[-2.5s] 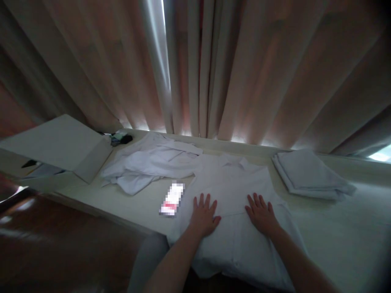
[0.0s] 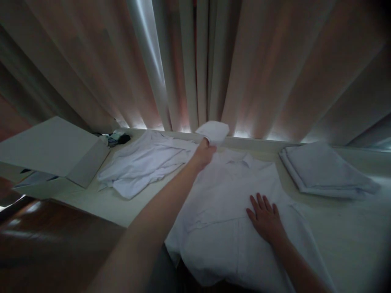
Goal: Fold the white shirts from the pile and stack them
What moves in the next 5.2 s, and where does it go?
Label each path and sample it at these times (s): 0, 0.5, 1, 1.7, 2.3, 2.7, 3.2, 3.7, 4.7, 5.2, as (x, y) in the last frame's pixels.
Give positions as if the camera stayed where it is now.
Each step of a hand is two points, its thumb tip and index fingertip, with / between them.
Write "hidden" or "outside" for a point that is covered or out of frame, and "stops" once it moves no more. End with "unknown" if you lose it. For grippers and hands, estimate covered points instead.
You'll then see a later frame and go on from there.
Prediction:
white collared shirt: (232, 216) (240, 213) (243, 219) (241, 223) (233, 215) (233, 205) (231, 204) stops
left hand: (215, 149)/(217, 138) (251, 217)/(263, 209) (235, 218)/(239, 202) (207, 218)/(206, 210) (198, 185)/(199, 181) (210, 178)/(211, 172) (200, 174)/(200, 166) (199, 170)/(198, 171) (194, 174)/(196, 175) (203, 178)/(204, 171)
right hand: (249, 211)/(252, 197) (253, 215)/(252, 199) (288, 213)/(273, 208) (301, 237)/(296, 234) (246, 189)/(244, 183) (212, 159)/(213, 157) (212, 156)/(212, 159) (205, 156)/(207, 158) (205, 153)/(206, 155) (207, 157)/(207, 152)

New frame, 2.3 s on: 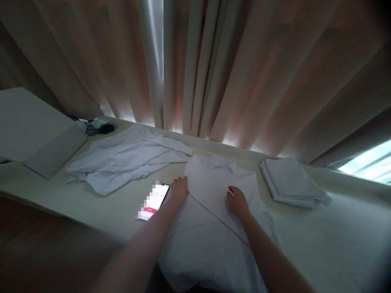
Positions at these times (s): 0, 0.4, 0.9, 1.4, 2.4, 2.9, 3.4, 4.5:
white collared shirt: (214, 218) (216, 210) (214, 209) (212, 207) (213, 207) (214, 207) (214, 210) (218, 217)
left hand: (184, 186)/(185, 182) (197, 180)/(198, 174) (187, 176)/(188, 168) (186, 171)/(186, 172) (181, 175)/(183, 176) (190, 180)/(191, 173) (194, 188)/(191, 178) (197, 193)/(194, 184)
right hand: (229, 193)/(228, 187) (201, 162)/(202, 160) (201, 159)/(200, 161) (194, 158)/(195, 160) (194, 155)/(195, 157) (195, 159)/(196, 154) (196, 162)/(197, 161) (233, 195)/(233, 192)

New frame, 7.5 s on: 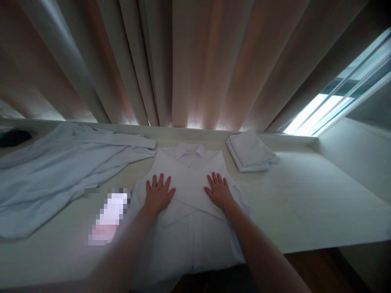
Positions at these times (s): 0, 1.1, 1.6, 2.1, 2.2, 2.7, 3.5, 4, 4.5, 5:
white collared shirt: (192, 203) (192, 203) (192, 203) (192, 203) (192, 203) (192, 203) (190, 215) (193, 224) (192, 231) (192, 226)

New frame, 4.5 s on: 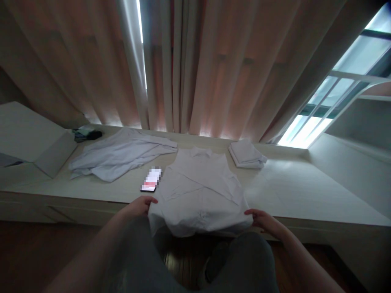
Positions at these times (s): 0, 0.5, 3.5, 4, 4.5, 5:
white collared shirt: (200, 193) (201, 191) (199, 181) (198, 179) (201, 176) (201, 176)
right hand: (253, 220)/(246, 215) (251, 214)/(245, 213) (229, 152)/(229, 156) (229, 150)/(230, 152) (213, 158)/(215, 152) unknown

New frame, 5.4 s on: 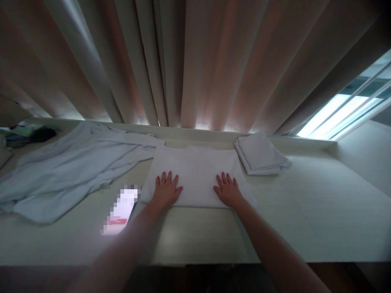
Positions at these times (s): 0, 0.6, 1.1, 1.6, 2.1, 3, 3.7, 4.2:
left hand: (183, 188)/(179, 176) (186, 207)/(182, 192) (198, 222)/(195, 204) unknown
right hand: (215, 187)/(217, 176) (219, 206)/(222, 191) (207, 219)/(208, 201) (235, 216)/(241, 201) (209, 217)/(211, 199) (221, 204)/(223, 190) (221, 187)/(225, 177) (207, 179)/(207, 167)

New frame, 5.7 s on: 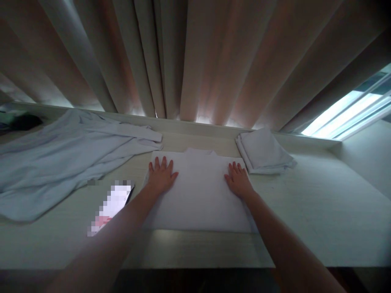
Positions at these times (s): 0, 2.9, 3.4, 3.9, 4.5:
white collared shirt: (199, 190) (164, 205) (165, 202) (165, 204) (167, 200)
left hand: (178, 174)/(172, 162) (123, 215)/(145, 212) unknown
right hand: (227, 176)/(230, 165) (136, 213)/(142, 205) (175, 209)/(179, 194) (195, 231)/(197, 212) (201, 242)/(200, 220)

